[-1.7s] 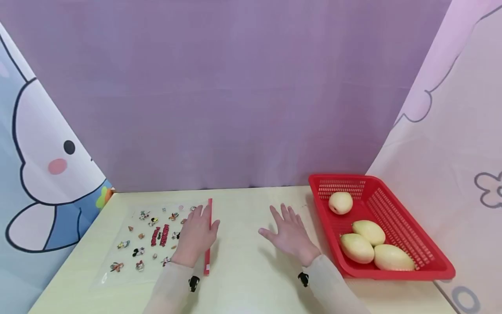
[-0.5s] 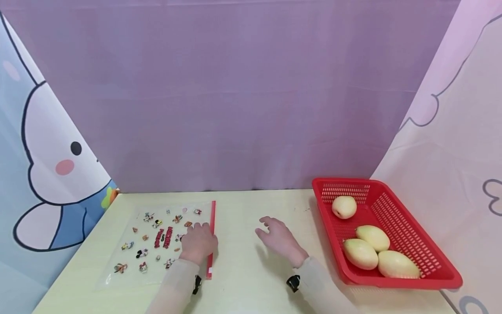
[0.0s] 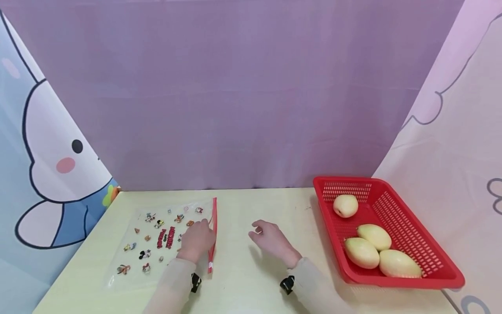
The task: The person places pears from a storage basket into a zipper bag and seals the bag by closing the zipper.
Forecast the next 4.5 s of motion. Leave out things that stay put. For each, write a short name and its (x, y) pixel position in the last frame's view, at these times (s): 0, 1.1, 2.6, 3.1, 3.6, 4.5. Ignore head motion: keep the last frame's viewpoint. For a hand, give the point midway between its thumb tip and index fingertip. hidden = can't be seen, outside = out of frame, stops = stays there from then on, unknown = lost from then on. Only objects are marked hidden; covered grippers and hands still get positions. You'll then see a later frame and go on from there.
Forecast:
clear zipper bag with red seal and cartoon prints: (162, 240) (184, 240) (216, 225) (227, 223) (228, 223) (242, 224)
left hand: (207, 229) (222, 228) (227, 202) (216, 196) (204, 197) (217, 200)
right hand: (249, 229) (238, 232) (250, 222) (259, 213) (270, 208) (279, 197)

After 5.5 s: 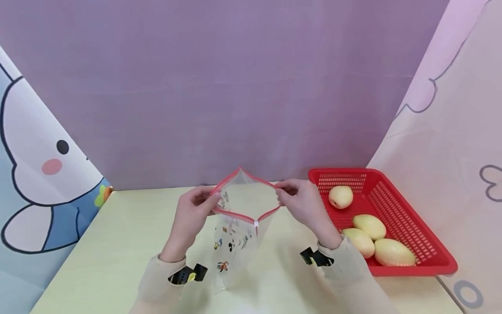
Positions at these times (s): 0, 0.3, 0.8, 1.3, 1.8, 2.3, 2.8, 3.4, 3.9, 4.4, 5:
pale yellow pear: (359, 242) (359, 242) (359, 242) (359, 242) (359, 242) (359, 242) (359, 242) (349, 239) (346, 241) (348, 239) (350, 229)
left hand: (218, 194) (223, 192) (230, 193) stops
right hand: (273, 191) (276, 193) (291, 195) (307, 197) (329, 202) (342, 213) (342, 226) (339, 238) (337, 245) (340, 241) (341, 233)

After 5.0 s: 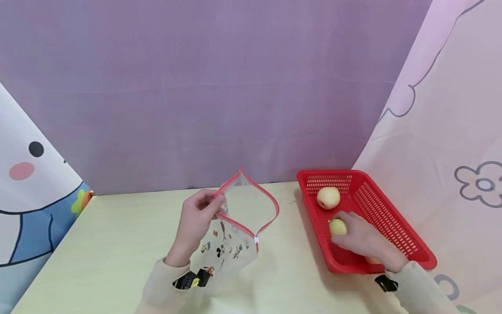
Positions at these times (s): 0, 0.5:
pale yellow pear: (340, 229) (332, 215)
right hand: (330, 233) (324, 213)

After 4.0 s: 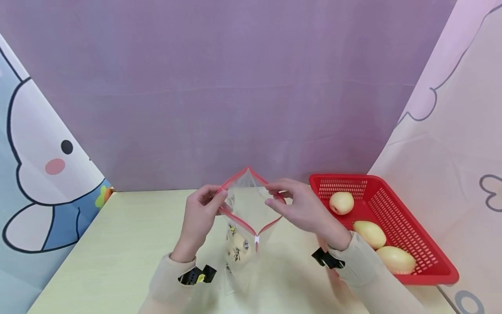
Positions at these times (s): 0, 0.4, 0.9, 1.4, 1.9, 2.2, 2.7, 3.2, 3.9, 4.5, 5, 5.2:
clear zipper bag with red seal and cartoon prints: (247, 229) (248, 229) (249, 229) (255, 230) (259, 231) (260, 232) (257, 231) stops
pale yellow pear: (241, 245) (242, 246) (241, 247) (245, 252) stops
pale yellow pear: (396, 260) (396, 260) (396, 260) (396, 260) (396, 260) (396, 260) (396, 260) (396, 260) (396, 260) (396, 260) (387, 256) (386, 256)
left hand: (226, 193) (226, 192) (228, 192) (237, 196) (242, 199) (243, 201) (242, 199) (240, 200) stops
right hand: (264, 196) (265, 198) (279, 199) (298, 203) (315, 205) (322, 205) (335, 205) (350, 211) (367, 226) (375, 238) (375, 246) (375, 253)

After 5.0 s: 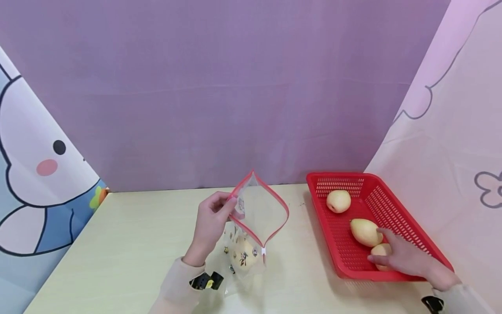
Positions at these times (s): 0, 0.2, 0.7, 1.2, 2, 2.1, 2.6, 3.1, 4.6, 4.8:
pale yellow pear: (385, 256) (384, 256) (382, 253) (384, 248) (386, 236) (384, 233) (368, 219) (354, 212) (310, 190) (302, 189)
right hand: (371, 244) (372, 251) (368, 254) (370, 252) (372, 226) (369, 222) (353, 209) (340, 205) (297, 183) (291, 183)

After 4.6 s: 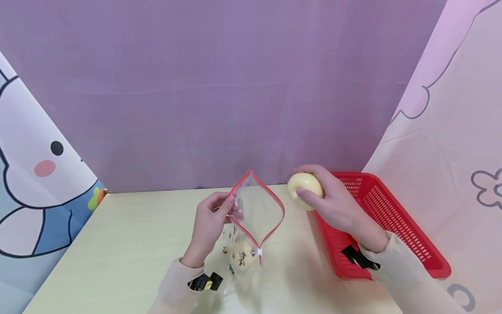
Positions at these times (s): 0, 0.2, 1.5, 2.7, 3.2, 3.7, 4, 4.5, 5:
pale yellow pear: (242, 253) (242, 253) (242, 254) (239, 243) stops
pale yellow pear: (305, 190) (299, 189) (259, 202) (245, 266) stops
right hand: (295, 183) (289, 182) (248, 198) (254, 199) (272, 201) (288, 201) (299, 195) (318, 182) (330, 184)

